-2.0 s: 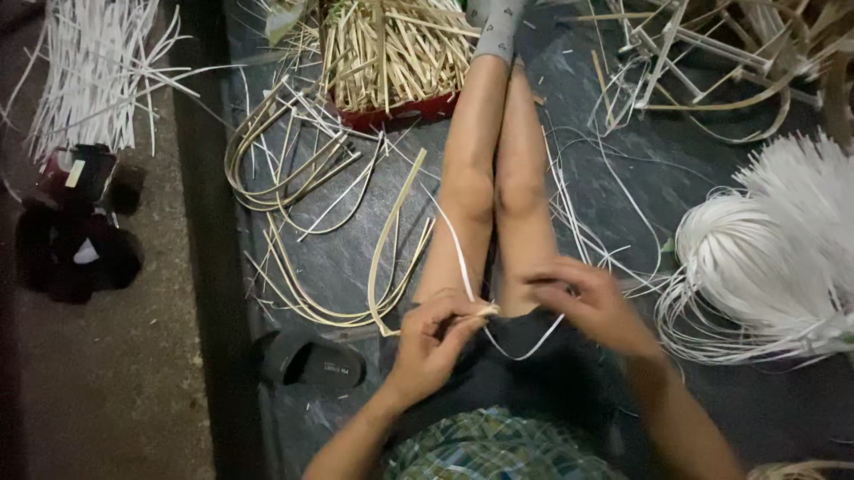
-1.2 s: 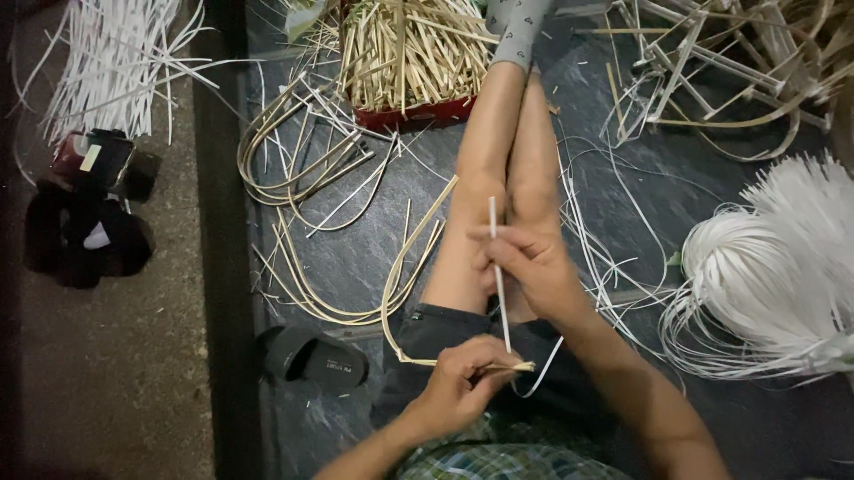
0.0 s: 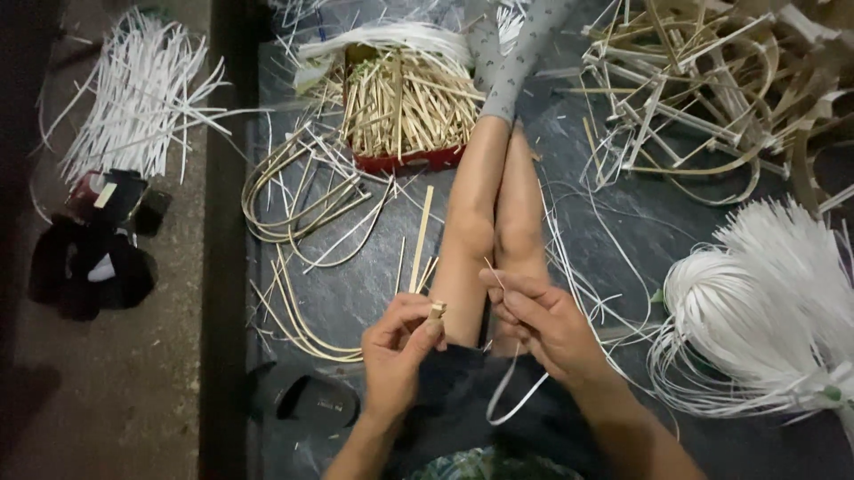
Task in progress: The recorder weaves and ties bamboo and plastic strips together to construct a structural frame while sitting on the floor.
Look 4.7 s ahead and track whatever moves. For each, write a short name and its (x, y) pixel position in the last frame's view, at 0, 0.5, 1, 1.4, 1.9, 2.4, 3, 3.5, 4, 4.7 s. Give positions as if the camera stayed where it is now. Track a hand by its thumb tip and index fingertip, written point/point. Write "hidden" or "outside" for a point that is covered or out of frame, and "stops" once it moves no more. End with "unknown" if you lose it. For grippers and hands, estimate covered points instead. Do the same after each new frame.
bent bamboo frame: (416, 264) (414, 266) (406, 278) (395, 268) (424, 281) (411, 289) (353, 255) (392, 307) (400, 313) (381, 324)
long white plastic strip: (500, 393) (532, 390) (544, 409) (500, 359) (524, 394) (530, 407) (473, 340) (487, 340) (516, 351) (511, 352)
left hand: (435, 325)/(439, 313) (434, 325)/(437, 310) (460, 321)/(466, 309) (431, 304)/(435, 288) (449, 328)/(456, 314) (451, 335)/(459, 324) (370, 296)/(370, 283) (458, 347)/(463, 334) (472, 363)/(477, 342) (473, 347)/(477, 331)
right hand: (511, 295)/(488, 279) (511, 303)/(488, 294) (490, 322)/(473, 321) (496, 353)/(478, 341) (488, 332)/(478, 338) (483, 344)/(481, 346) (508, 362)/(501, 365) (486, 346)/(481, 337) (499, 351)/(501, 342) (502, 356)/(503, 344)

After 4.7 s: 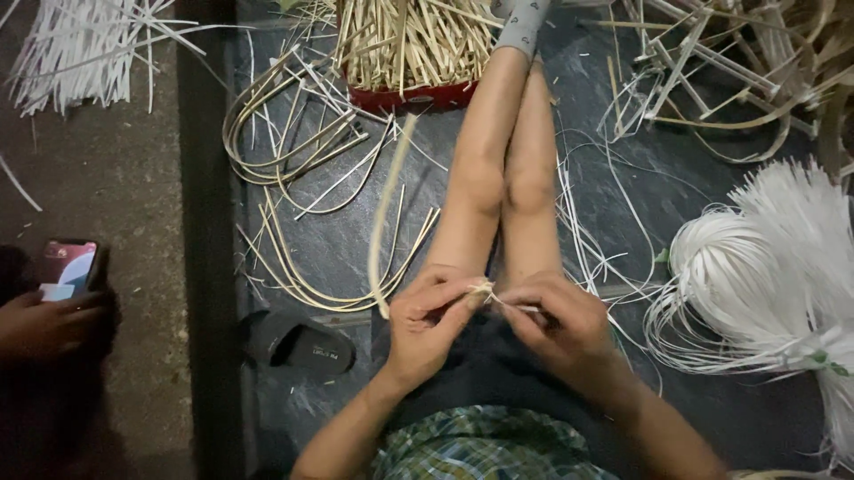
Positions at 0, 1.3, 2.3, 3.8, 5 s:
bent bamboo frame: (376, 273) (396, 267) (344, 244) (407, 259) (415, 167)
long white plastic strip: (518, 307) (551, 302) (544, 309) (555, 296) (531, 198)
left hand: (476, 300)/(482, 284) (522, 306)/(537, 297) (516, 311)/(536, 290) (502, 336)/(509, 311) (341, 168)/(345, 159)
right hand: (508, 311)/(509, 299) (548, 308)/(565, 325) (547, 338)/(530, 327) (543, 287)/(541, 260) (814, 276)/(818, 256)

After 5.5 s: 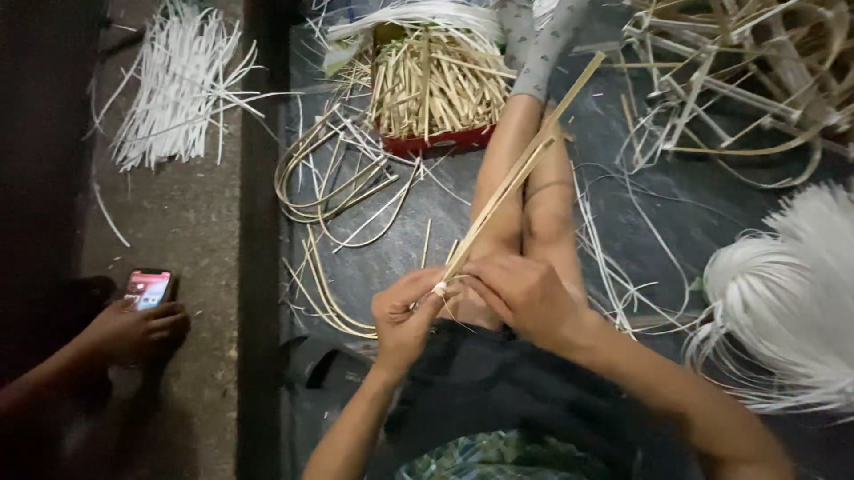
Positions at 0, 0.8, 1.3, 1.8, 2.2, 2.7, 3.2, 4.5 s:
bent bamboo frame: (478, 227) (450, 227) (465, 239) (456, 226) (458, 247) (462, 221) (442, 242) (434, 239)
long white plastic strip: (444, 287) (446, 281) (455, 295) (444, 281) (510, 241) (441, 287) (483, 217) (521, 208)
left hand: (443, 292)/(447, 275) (443, 308)/(440, 287) (427, 299)/(432, 283) (438, 306)/(435, 284) (429, 295)/(429, 278) (442, 303)/(444, 284) (422, 291)/(423, 276) (433, 271)/(428, 258)
right hand: (471, 289)/(469, 263) (448, 266)/(456, 252) (486, 303)/(478, 294) (440, 265)/(449, 261) (565, 208)/(561, 201) (441, 275)/(449, 264) (547, 180)/(548, 173) (559, 213)/(553, 200)

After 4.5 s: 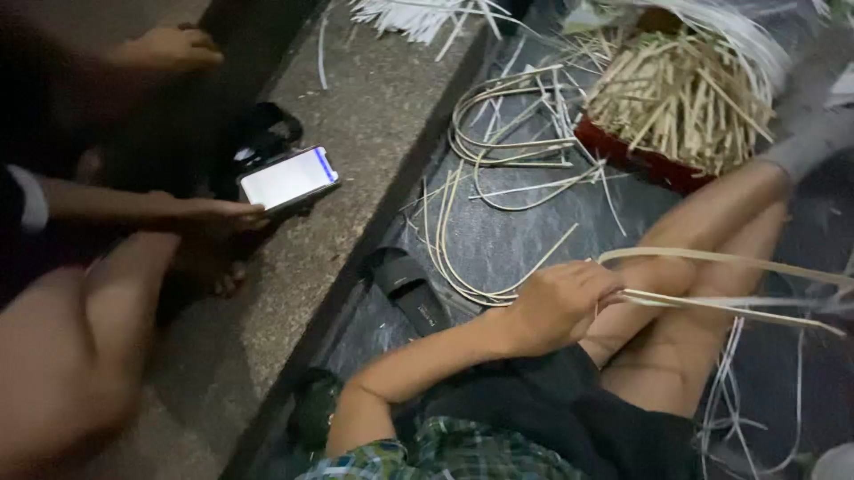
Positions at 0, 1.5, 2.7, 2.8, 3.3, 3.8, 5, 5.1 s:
bent bamboo frame: (640, 273) (684, 307) (609, 203) (589, 171) (758, 302) (703, 316) (725, 278) (712, 257)
long white plastic strip: (747, 303) (717, 354) (657, 352) (695, 350) (716, 351) (758, 367) (714, 440) (738, 461)
left hand: (614, 300)/(619, 286) (627, 384)/(648, 371) (542, 213)/(553, 199) (525, 186)/(532, 170) (667, 325)/(711, 318) (631, 382)/(668, 376) (670, 320)/(708, 307) (651, 337)/(698, 327)
right hand: (769, 331)/(769, 314) (799, 342)/(776, 329) outside outside (702, 367)/(721, 332) outside/(852, 344) outside outside

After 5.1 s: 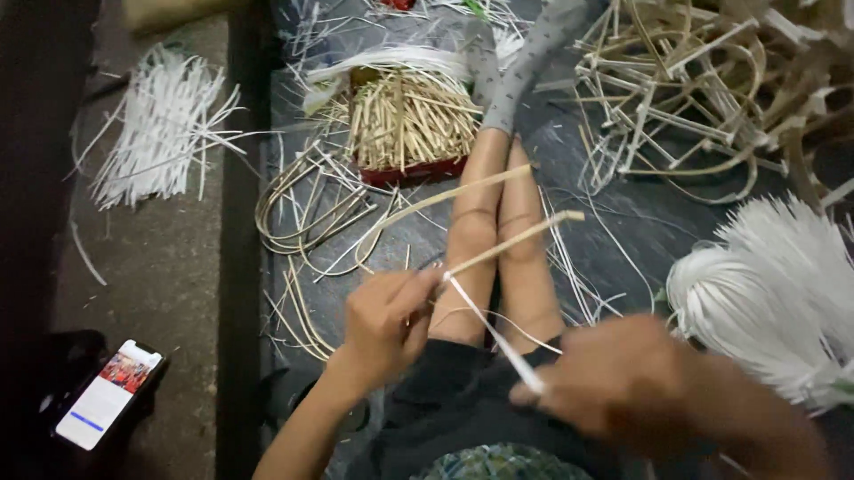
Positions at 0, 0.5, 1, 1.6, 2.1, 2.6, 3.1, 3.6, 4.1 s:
bent bamboo frame: (414, 227) (428, 249) (421, 254) (381, 238) (433, 259) (425, 262) (412, 252) (418, 257) (447, 237)
long white plastic strip: (507, 347) (476, 360) (468, 357) (499, 317) (485, 361) (471, 369) (487, 332) (495, 303) (481, 363)
left hand: (427, 304)/(438, 277) (418, 305)/(426, 279) (409, 310)/(416, 287) (423, 324)/(435, 300) (422, 304)/(422, 288) (420, 319)/(431, 299) (407, 311)/(411, 296) (405, 307)/(408, 294) (420, 276)/(418, 261)
right hand: (546, 379)/(533, 371) (509, 395)/(516, 411) (498, 371)/(510, 390) (525, 325)/(523, 339) (501, 376)/(517, 403) (484, 374)/(497, 401) (527, 337)/(526, 351) (551, 311)/(550, 328) (570, 458)/(537, 439)

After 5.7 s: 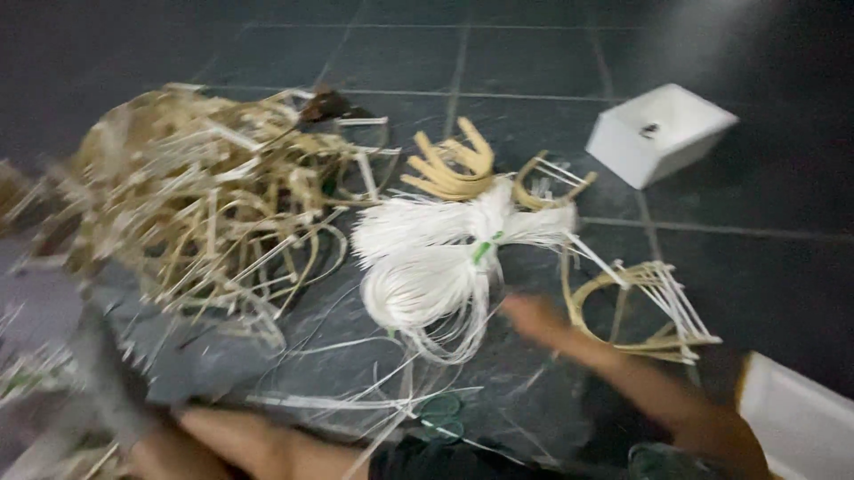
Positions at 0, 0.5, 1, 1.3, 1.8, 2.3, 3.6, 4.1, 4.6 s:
bent bamboo frame: hidden hidden (204, 462) outside outside outside outside outside outside
long white plastic strip: (387, 429) (350, 456) outside outside outside outside (259, 460) outside outside
right hand: (510, 314)/(502, 309) (409, 312)/(416, 312) (294, 433)/(295, 415) outside outside outside (271, 475)/outside outside (345, 434)/(324, 415)

